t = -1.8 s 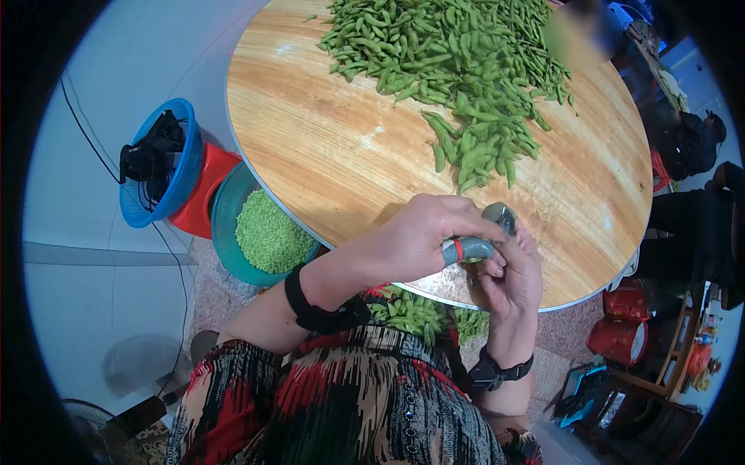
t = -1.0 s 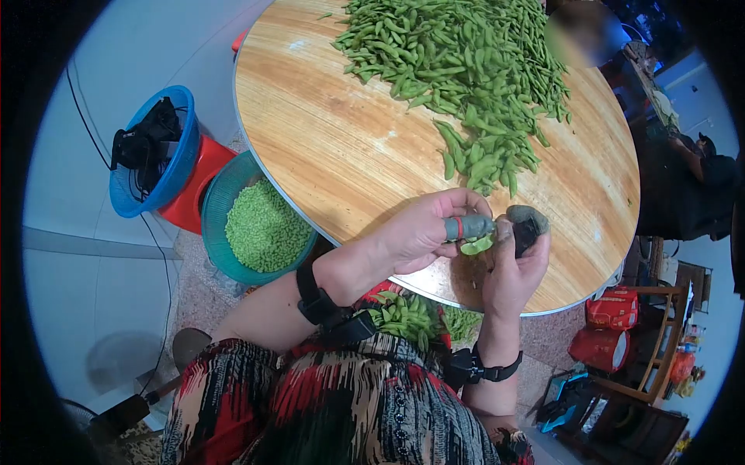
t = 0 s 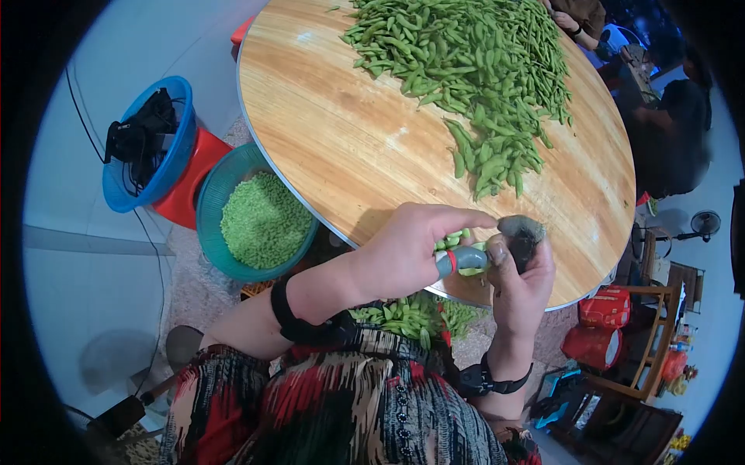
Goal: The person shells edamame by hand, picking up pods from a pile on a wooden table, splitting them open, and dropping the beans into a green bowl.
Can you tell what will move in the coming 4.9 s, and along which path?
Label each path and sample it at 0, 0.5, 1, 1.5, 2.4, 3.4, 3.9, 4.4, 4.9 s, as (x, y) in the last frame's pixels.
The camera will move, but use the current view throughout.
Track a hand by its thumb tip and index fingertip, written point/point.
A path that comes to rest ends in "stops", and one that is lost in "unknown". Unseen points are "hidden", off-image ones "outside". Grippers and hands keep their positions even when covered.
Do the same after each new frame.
green edamame pod: (473, 269) (491, 272) hidden hidden hidden hidden hidden hidden hidden
green edamame pod: hidden hidden hidden hidden (505, 266) (499, 253) (497, 277) (484, 255) hidden
handful of shelled beans: hidden hidden hidden hidden hidden hidden hidden (442, 205) (457, 226)
left hand: (477, 258)/(491, 227) (478, 277)/(486, 255) (253, 220)/(258, 201) (441, 156)/(449, 128) (513, 256)/(507, 249) (496, 265)/(511, 242) (483, 269)/(508, 266) (463, 212)/(466, 204) (482, 241)/(485, 228)
right hand: (493, 245)/(504, 226) (506, 246)/(500, 232) (475, 177)/(484, 174) (461, 197)/(471, 187) (519, 275)/(505, 289) (515, 261)/(511, 253) (512, 260)/(510, 239) (500, 221)/(511, 218) (505, 216)/(518, 213)

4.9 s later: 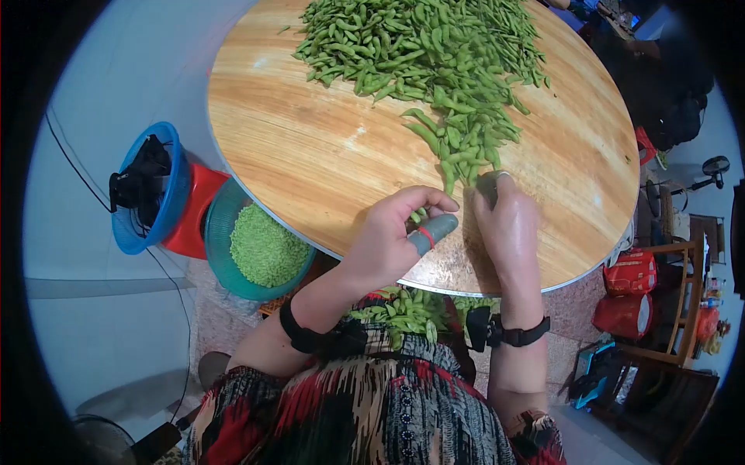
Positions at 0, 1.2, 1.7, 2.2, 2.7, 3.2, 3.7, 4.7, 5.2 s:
green edamame pod: (473, 178) (471, 251) (470, 215) (473, 226) (478, 260) (490, 263) (478, 267) (452, 249) (431, 292)
green edamame pod: hidden (446, 179) (446, 179) (446, 179) (446, 179) (446, 179) (446, 179) (446, 179) (437, 200)
handful of shelled beans: (418, 215) (439, 226) (447, 223) hidden hidden hidden (469, 245) hidden hidden
left hand: (447, 226)/(449, 211) (472, 233)/(472, 232) (484, 239)/(480, 226) (470, 227)/(480, 193) (480, 252)/(508, 215) (470, 257)/(495, 233) (474, 262)/(489, 231) (435, 243)/(441, 228) (422, 208)/(437, 183)
right hand: (477, 195)/(494, 189) (486, 251)/(469, 256) (485, 243)/(475, 236) (490, 215)/(483, 216) (491, 220)/(486, 212) (491, 220)/(490, 213) (485, 228)/(487, 215) (467, 228)/(470, 217) (444, 209)/(459, 203)

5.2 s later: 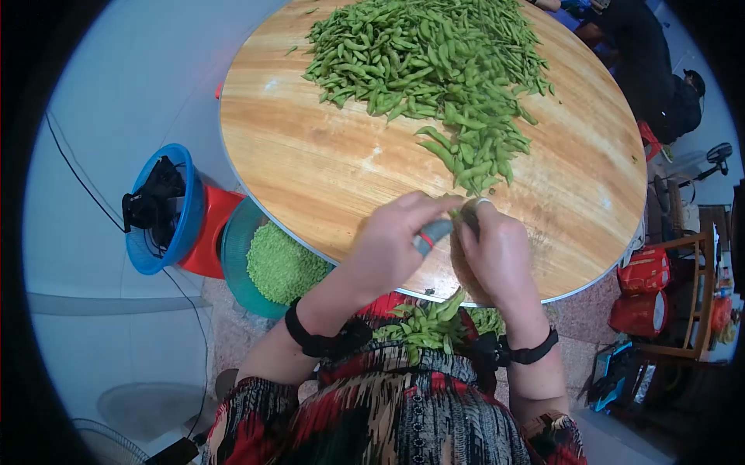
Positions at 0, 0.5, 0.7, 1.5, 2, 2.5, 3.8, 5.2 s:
green edamame pod: (455, 216) (471, 222) (484, 246) (496, 232) (492, 248) (487, 259) hidden hidden
handful of shelled beans: hidden (447, 229) (459, 226) (476, 241) (481, 249) hidden (472, 248) (471, 238)
left hand: (441, 225)/(455, 201) (470, 250)/(474, 238) (488, 231)/(477, 231) (504, 252)/(505, 242) (503, 261)/(515, 208) (491, 257)/(498, 239) (499, 259)/(511, 238) (498, 258)/(504, 236)
right hand: (462, 225)/(476, 218) (511, 235)/(496, 254) (502, 257)/(487, 277) (513, 251)/(506, 254) (507, 235)/(502, 237) (512, 236)/(507, 239) (522, 241)/(509, 247) (513, 253)/(498, 251)

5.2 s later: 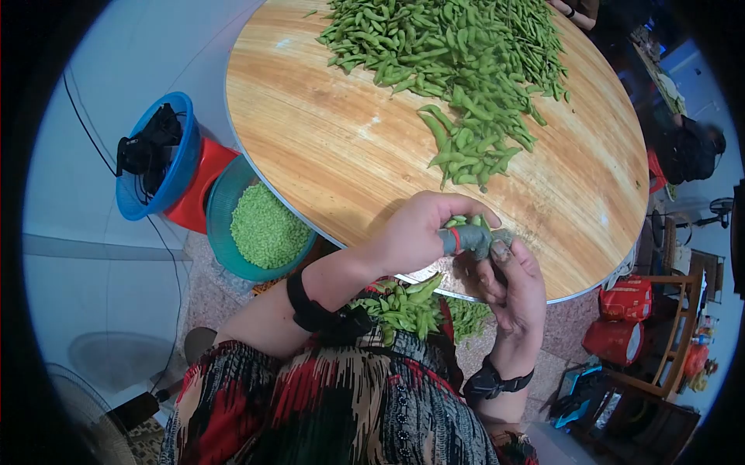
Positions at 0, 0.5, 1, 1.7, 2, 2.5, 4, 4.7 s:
green edamame pod: (483, 228) (475, 258) hidden hidden hidden hidden hidden hidden
green edamame pod: hidden hidden (464, 175) (477, 230) (471, 232) (477, 225) (471, 243) (472, 246)
handful of shelled beans: (458, 222) hidden hidden hidden (438, 206) (455, 222) (440, 216) (444, 218)
left hand: (482, 247)/(493, 226) (463, 252)/(500, 228) (419, 175)/(425, 170) (464, 220)/(481, 215) (470, 221)/(471, 219) (485, 242)/(482, 240) (467, 231)/(469, 224) (471, 237)/(470, 224)
right hand: (499, 246)/(484, 241) (496, 234)/(497, 216) (474, 202)/(483, 184) (489, 235)/(477, 238) (491, 236)/(472, 251) (480, 248)/(467, 249) (487, 248)/(472, 267) (486, 239)/(475, 245)

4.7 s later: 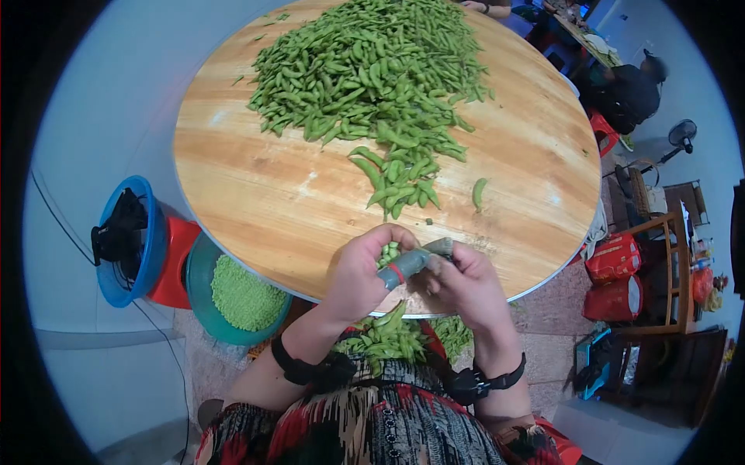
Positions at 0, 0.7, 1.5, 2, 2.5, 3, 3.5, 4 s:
green edamame pod: (420, 270) (420, 310) hidden hidden hidden hidden hidden hidden
green edamame pod: (478, 193) (453, 204) (415, 240) (411, 233) (404, 217) (435, 242) (448, 258) (460, 274)
handful of shelled beans: (388, 252) (392, 252) (383, 247) (395, 247) (402, 247) (410, 248) (388, 245) (365, 241)
left hand: (416, 262)/(412, 251) (418, 260)/(428, 236) (417, 247)/(411, 244) (428, 258)/(423, 248) (409, 231)/(419, 213) (432, 253)/(429, 200) (421, 257)/(440, 215) (378, 259)/(386, 234)
right hand: (432, 260)/(423, 268) (466, 216)/(468, 210) (430, 265)/(423, 287) (434, 265)/(425, 267) (425, 240)/(425, 243) (441, 223)/(436, 221) (441, 215)/(444, 214) (503, 243)/(496, 236)

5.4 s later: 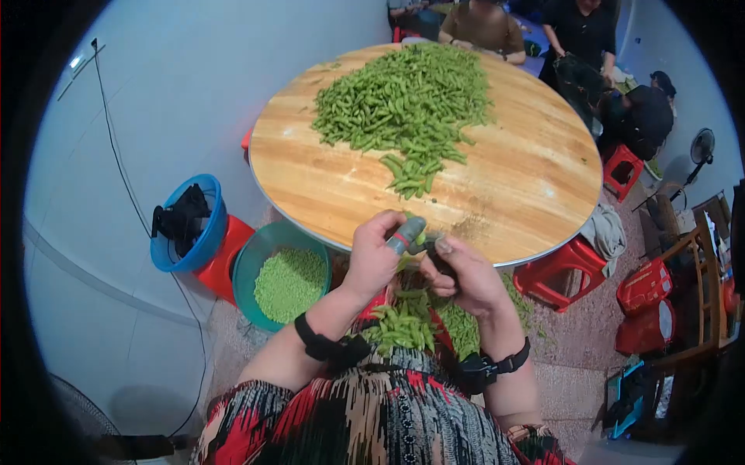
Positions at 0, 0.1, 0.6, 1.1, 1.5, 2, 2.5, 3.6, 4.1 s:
green edamame pod: (417, 231) (423, 225) (427, 199) (427, 196) (425, 222) hidden hidden hidden hidden
green edamame pod: hidden hidden hidden hidden hidden (425, 178) (416, 187) (423, 198) (422, 214)
left hand: (416, 230)/(417, 234) (423, 222)/(420, 230) (436, 211)/(436, 206) (426, 204)/(423, 185) (420, 217)/(423, 208) (384, 204)/(398, 193) (412, 183)/(420, 182) (421, 207)/(427, 188) (407, 225)/(427, 190)
right hand: (439, 243)/(431, 255) (441, 239)/(434, 249) (436, 219)/(431, 221) (434, 215)/(431, 221) (430, 220)/(435, 223) (432, 181)/(440, 177) (423, 192)/(425, 198) (440, 207)/(429, 208) (427, 207)/(429, 195)

